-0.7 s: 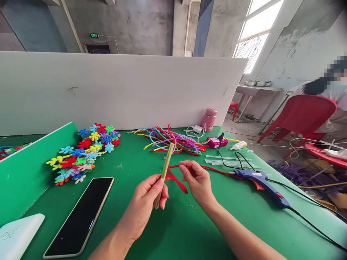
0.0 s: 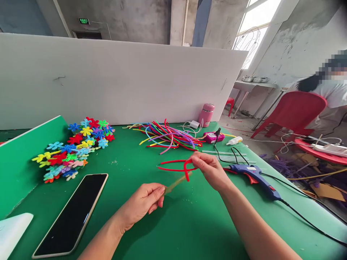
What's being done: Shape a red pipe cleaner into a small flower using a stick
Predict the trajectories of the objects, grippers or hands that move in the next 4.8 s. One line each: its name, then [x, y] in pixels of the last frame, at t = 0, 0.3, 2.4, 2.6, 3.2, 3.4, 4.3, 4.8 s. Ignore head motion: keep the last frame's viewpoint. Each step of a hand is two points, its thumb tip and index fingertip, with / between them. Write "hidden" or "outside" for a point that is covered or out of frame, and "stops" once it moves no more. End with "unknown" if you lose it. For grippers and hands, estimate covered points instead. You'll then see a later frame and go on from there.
flat bamboo stick: [170, 188] [183, 204] [171, 191] [168, 187] [152, 173] [148, 171] [131, 155] [158, 175]
red pipe cleaner: [184, 165] [174, 186] [157, 171] [156, 171] [166, 186] [178, 193] [167, 155] [173, 203]
left hand: [167, 187]/[166, 202] [175, 198]/[173, 221] [173, 195]/[170, 203] [170, 192]/[168, 200] [153, 176]/[158, 182] [152, 171]/[153, 179] [136, 154]/[136, 157] [162, 173]/[165, 174]
right hand: [192, 158]/[187, 164] [178, 187]/[176, 193] unknown

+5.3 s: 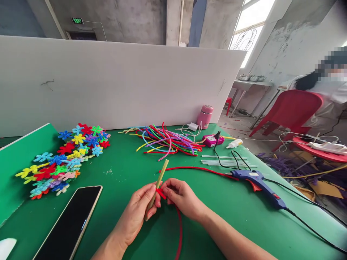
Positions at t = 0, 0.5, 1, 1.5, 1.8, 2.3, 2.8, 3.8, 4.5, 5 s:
flat bamboo stick: [156, 188] [157, 192] [157, 189] [159, 188] [158, 188] [146, 182] [150, 184] [158, 190] [151, 190] [152, 186]
red pipe cleaner: [179, 217] [185, 218] [186, 217] [187, 223] [187, 225] [165, 187] [174, 195] [181, 204] [176, 183] [169, 173]
left hand: [157, 185]/[164, 187] [158, 186]/[165, 192] [160, 186]/[164, 188] [159, 193]/[164, 188] [158, 192]/[163, 186] [148, 184]/[150, 179] [157, 199]/[161, 203] [161, 191]/[161, 181] [155, 186]/[156, 184] [155, 186]/[154, 181]
right hand: [161, 188]/[163, 194] [164, 186]/[163, 191] [164, 186]/[163, 192] [163, 186]/[159, 188] [164, 187]/[158, 191] [163, 190]/[165, 198] [164, 197]/[165, 203] [167, 191]/[160, 194] [171, 185]/[162, 185] [165, 190]/[156, 192]

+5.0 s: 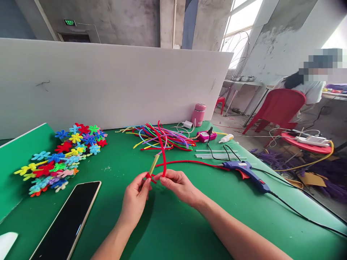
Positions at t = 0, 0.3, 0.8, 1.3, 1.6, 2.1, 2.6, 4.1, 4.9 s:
flat bamboo stick: [149, 178] [157, 185] [173, 199] [163, 184] [154, 180] [153, 179] [151, 183] [156, 180] [151, 179]
red pipe cleaner: [164, 165] [155, 168] [173, 185] [173, 173] [173, 173] [169, 180] [169, 178] [172, 181] [168, 179]
left hand: [152, 177]/[151, 174] [157, 184]/[161, 181] [170, 204]/[176, 207] [165, 187]/[168, 183] [158, 181]/[157, 174] [157, 180]/[156, 172] [156, 179]/[157, 174] [158, 184]/[159, 173] [154, 180]/[154, 176]
right hand: [161, 178]/[152, 181] [159, 185]/[155, 188] [167, 177]/[170, 179] [165, 172]/[170, 172] [164, 172]/[165, 171] [158, 182]/[156, 178] [159, 178]/[158, 179] [159, 179]/[161, 183] [161, 178]/[158, 183]

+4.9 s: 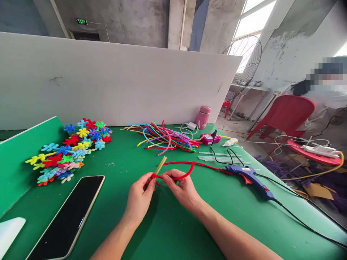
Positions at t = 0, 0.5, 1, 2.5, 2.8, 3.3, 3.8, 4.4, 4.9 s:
flat bamboo stick: [154, 177] [166, 183] [178, 198] [159, 181] [158, 183] [158, 184] [157, 183] [153, 180] [151, 181]
red pipe cleaner: [171, 178] [174, 168] [177, 187] [167, 186] [164, 187] [164, 188] [164, 188] [162, 183] [156, 181]
left hand: [157, 178]/[157, 174] [164, 189]/[169, 182] [178, 202]/[183, 206] [162, 185]/[163, 178] [160, 186]/[162, 181] [160, 187]/[163, 188] [157, 186]/[158, 179] [155, 184]/[156, 177] [151, 183]/[154, 179]
right hand: [164, 176]/[161, 181] [170, 174]/[170, 180] [173, 172]/[176, 176] [163, 184]/[158, 187] [161, 182]/[160, 188] [161, 183]/[161, 190] [160, 183]/[162, 193] [164, 183]/[166, 181] [160, 187]/[156, 193]

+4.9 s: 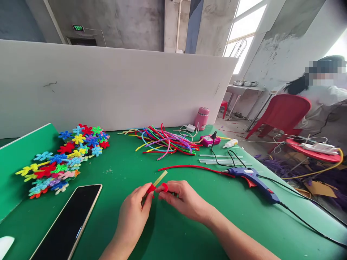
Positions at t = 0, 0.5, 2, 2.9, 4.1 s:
flat bamboo stick: [151, 188] [170, 204] [149, 192] hidden [167, 198]
red pipe cleaner: [156, 189] [171, 194] [156, 181] [161, 193] [167, 197]
left hand: [151, 191]/[154, 186] [165, 206]/[172, 207] [153, 186]/[154, 178] [162, 197]/[168, 193] [168, 205]/[171, 188]
right hand: [160, 196]/[156, 202] [167, 189]/[171, 194] [166, 182]/[160, 177] [161, 195]/[157, 195] [171, 172]/[176, 182]

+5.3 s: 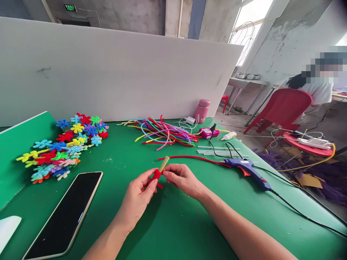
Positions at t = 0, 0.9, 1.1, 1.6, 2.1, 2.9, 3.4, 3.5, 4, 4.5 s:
left hand: [159, 179]/[158, 169] [155, 180]/[156, 179] [154, 180]/[155, 182] [154, 181]/[156, 174] stops

